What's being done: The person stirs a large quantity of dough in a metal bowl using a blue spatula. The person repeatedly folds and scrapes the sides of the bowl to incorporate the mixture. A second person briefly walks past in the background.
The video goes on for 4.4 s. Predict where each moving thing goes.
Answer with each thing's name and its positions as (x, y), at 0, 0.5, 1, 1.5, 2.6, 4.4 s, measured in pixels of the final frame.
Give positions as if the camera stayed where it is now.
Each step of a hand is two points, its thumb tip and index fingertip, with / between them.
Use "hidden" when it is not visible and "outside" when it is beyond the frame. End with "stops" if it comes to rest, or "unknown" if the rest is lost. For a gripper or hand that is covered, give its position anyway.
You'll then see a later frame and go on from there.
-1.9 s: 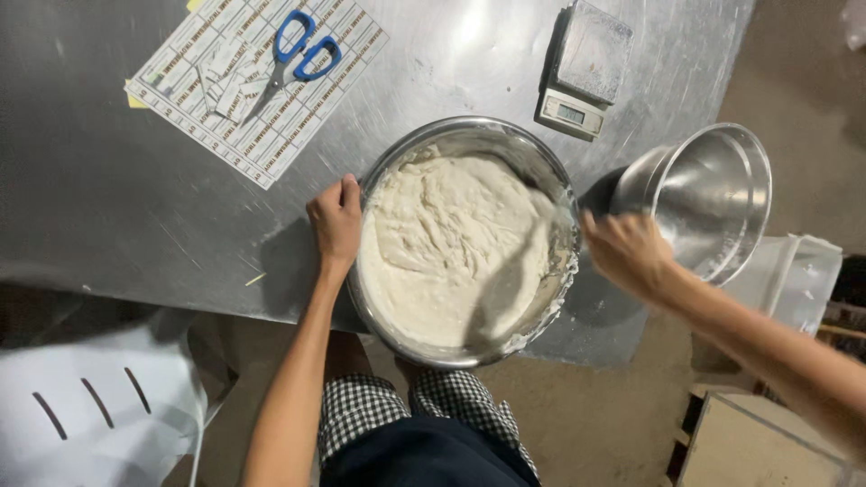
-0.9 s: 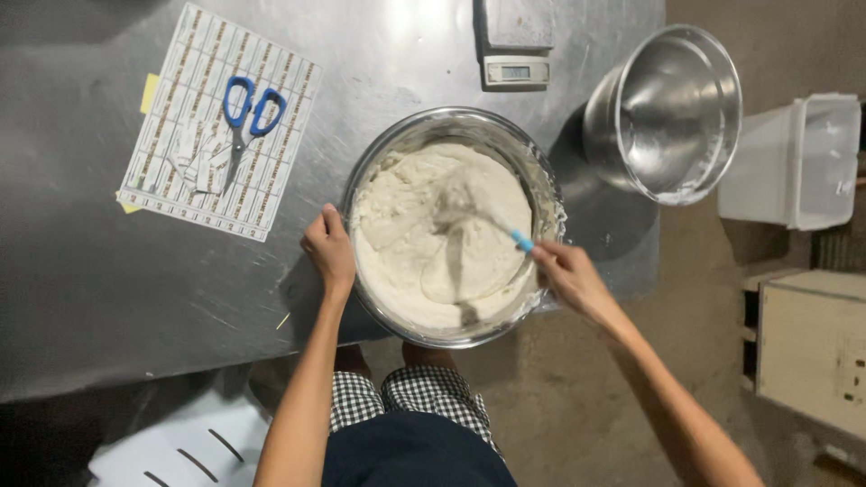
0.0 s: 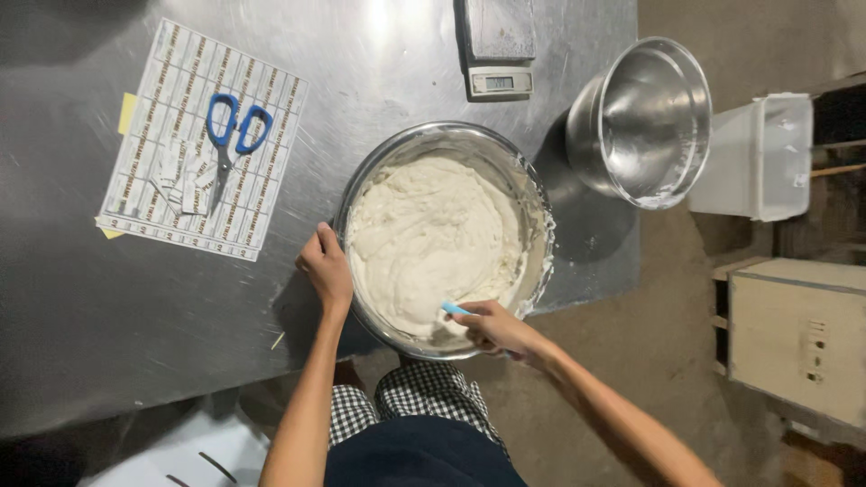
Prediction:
blue spatula: (457, 313) (542, 246) (437, 285) (510, 166) (521, 319) (530, 270)
large metal bowl of dough: (445, 239) (447, 238) (449, 237) (449, 240) (440, 261) (440, 261)
left hand: (322, 224)/(328, 253) (320, 225)/(325, 255) (319, 226)/(324, 258) (320, 227)/(326, 260) (299, 253)/(311, 264) (345, 444)/(347, 447)
right hand: (464, 315)/(452, 320) (560, 275)/(556, 262) (452, 299)/(449, 288) (542, 185)/(533, 160) (543, 365)/(542, 357) (545, 319)/(549, 315)

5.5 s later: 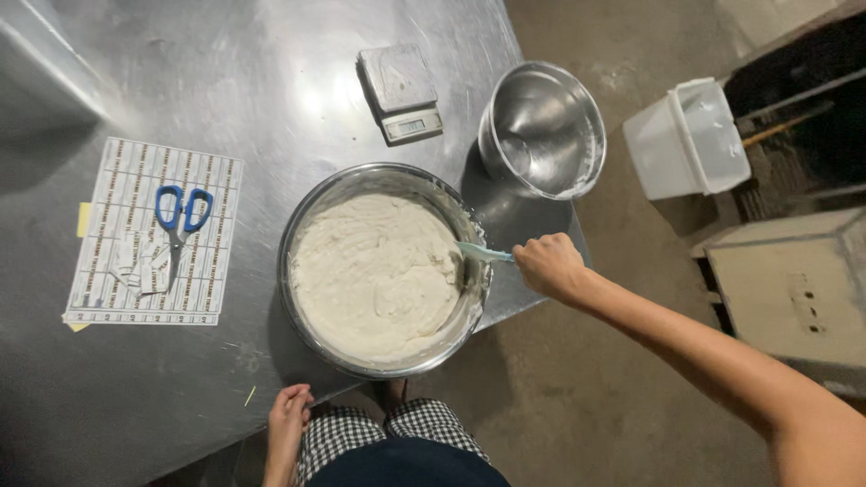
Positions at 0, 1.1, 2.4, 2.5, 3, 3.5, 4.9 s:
blue spatula: (497, 256) (524, 222) (489, 287) (484, 282) (489, 252) (450, 210) (381, 210)
large metal bowl of dough: (384, 271) (384, 271) (384, 271) (384, 271) (384, 271) (397, 272) (407, 270)
left hand: (303, 392)/(307, 388) (297, 392)/(301, 388) (321, 389)/(325, 384) (321, 386)/(326, 382) (325, 361)/(301, 345) (330, 355)/(296, 331) (329, 347)/(331, 343)
right hand: (529, 263)/(532, 263) (560, 237)/(562, 229) (510, 313)/(518, 314) (508, 314)/(516, 315) (515, 290)/(520, 289) (472, 233)/(475, 231) (408, 200)/(399, 190)

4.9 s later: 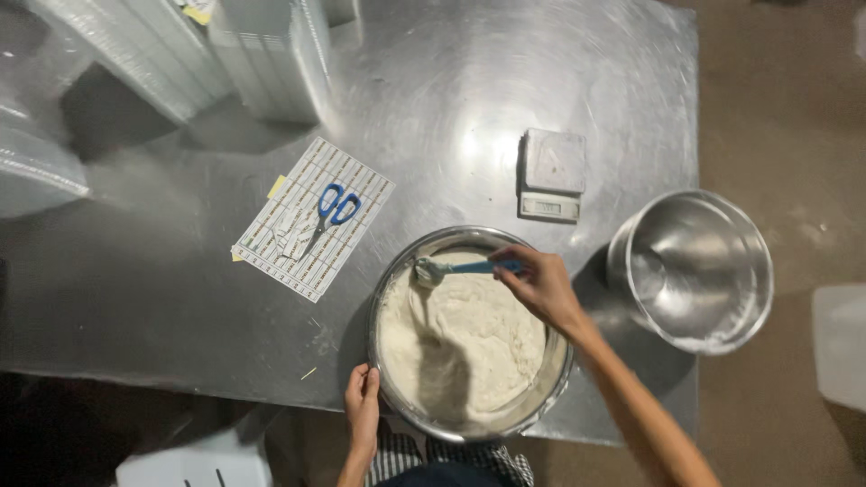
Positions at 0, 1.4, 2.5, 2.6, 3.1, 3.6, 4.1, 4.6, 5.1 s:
blue spatula: (468, 268) (508, 256) (437, 316) (444, 282) (466, 333) (439, 339) (461, 281) (482, 319) (517, 325)
large metal bowl of dough: (471, 333) (474, 325) (474, 319) (473, 316) (475, 321) (469, 313) stops
left hand: (372, 370)/(375, 367) (376, 368)/(375, 362) (370, 366)/(370, 359) (371, 366)/(370, 359) (367, 355)/(367, 346) (358, 276)/(363, 272) (349, 335)/(361, 342) stops
right hand: (496, 269)/(492, 257) (559, 208)/(549, 243) (425, 258)/(447, 279) (451, 230)/(466, 257) (440, 285)/(466, 302) (424, 295)/(451, 312) (484, 221)/(486, 255) (474, 258)/(490, 287) (520, 274)/(529, 298)

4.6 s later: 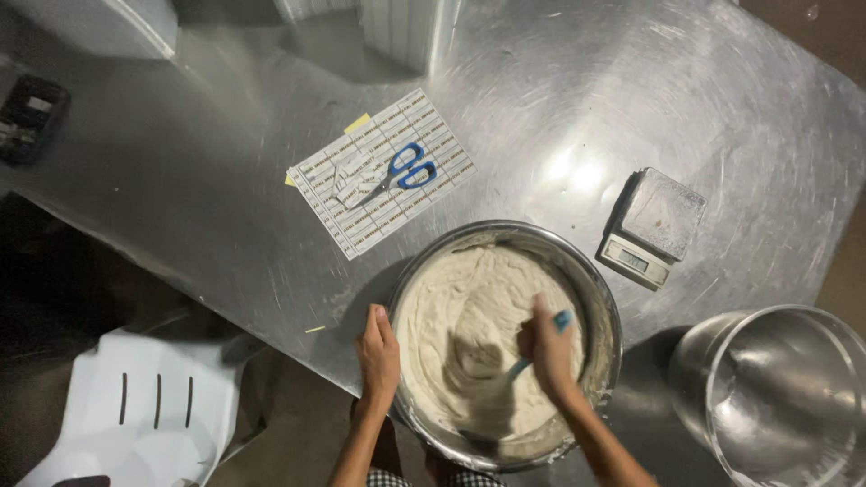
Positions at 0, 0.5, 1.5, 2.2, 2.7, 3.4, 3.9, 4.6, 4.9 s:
blue spatula: (524, 363) (560, 389) (497, 342) (499, 273) (469, 335) (577, 293) (600, 332) (463, 312) (592, 351)
left hand: (381, 307)/(385, 321) (382, 308)/(385, 323) (396, 271)/(395, 285) (393, 272)/(395, 282) (396, 269)/(396, 281) (394, 268)/(396, 279) (398, 270)/(399, 280) (391, 276)/(396, 286) (417, 250)/(415, 263)
right hand: (545, 296)/(548, 333) (589, 336)/(586, 367) (511, 288)/(516, 321) (529, 244)/(517, 281) (483, 272)/(484, 304) (622, 255)/(602, 285) (651, 295)/(635, 325) (485, 276)/(475, 309) (609, 296)/(602, 333)

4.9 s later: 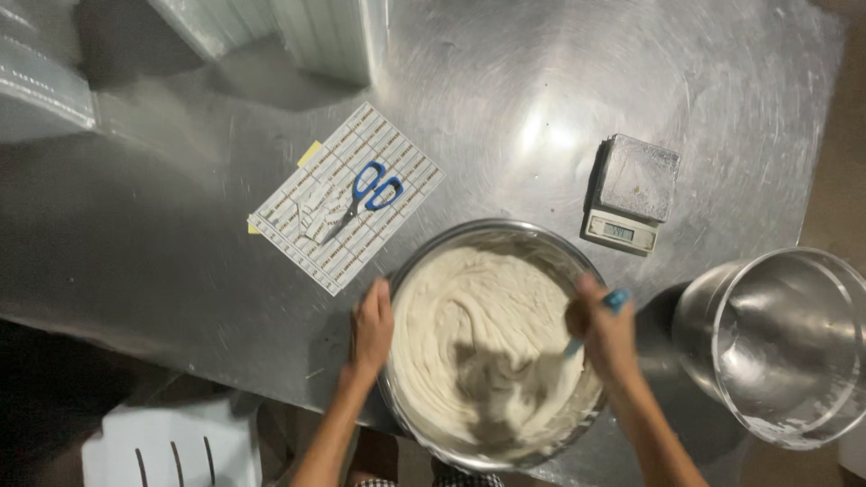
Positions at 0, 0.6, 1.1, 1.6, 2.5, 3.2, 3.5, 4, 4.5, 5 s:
blue spatula: (578, 342) (514, 356) (482, 303) (480, 329) (666, 466) (590, 457) (526, 480) (562, 443) (659, 400) (623, 367)
large metal bowl of dough: (497, 344) (483, 318) (475, 349) stops
left hand: (385, 281)/(387, 293) (367, 302)/(361, 289) (280, 321)/(317, 288) (251, 475)/(295, 415) (409, 476)/(416, 455) (366, 427)/(373, 422) (341, 415)/(346, 409) (354, 411)/(354, 404) (362, 403)/(363, 408) (364, 396)/(371, 396)
right hand: (581, 284)/(584, 321) (533, 299)/(537, 334) (491, 261)/(501, 297) (494, 285)/(501, 321) (765, 436)/(720, 478) (623, 445)/(602, 449) outside (611, 475)/(611, 460) (703, 426)/(695, 409) (653, 375)/(647, 387)

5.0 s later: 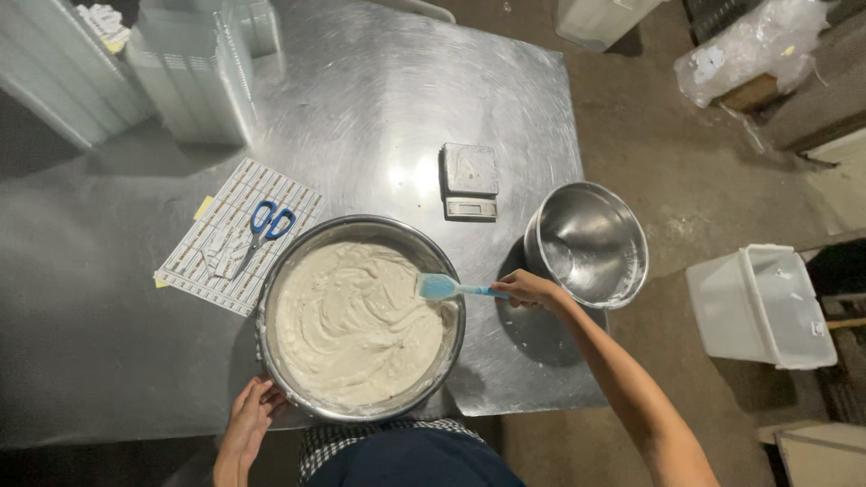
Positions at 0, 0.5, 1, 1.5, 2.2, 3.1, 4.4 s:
blue spatula: (474, 289) (458, 259) (457, 292) (438, 372) (449, 340) (313, 257) (449, 312)
left hand: (265, 383)/(273, 382) (264, 385)/(277, 381) (263, 387)/(263, 390) (250, 394)/(252, 393) (249, 394)/(259, 391) (256, 384)/(258, 382) (251, 390)/(258, 384)
right hand: (493, 286)/(497, 299) (484, 262)/(484, 257) (477, 300)/(478, 294) (456, 388)/(459, 379) (476, 366)/(478, 357) (342, 260)/(338, 252) (483, 325)/(480, 314)

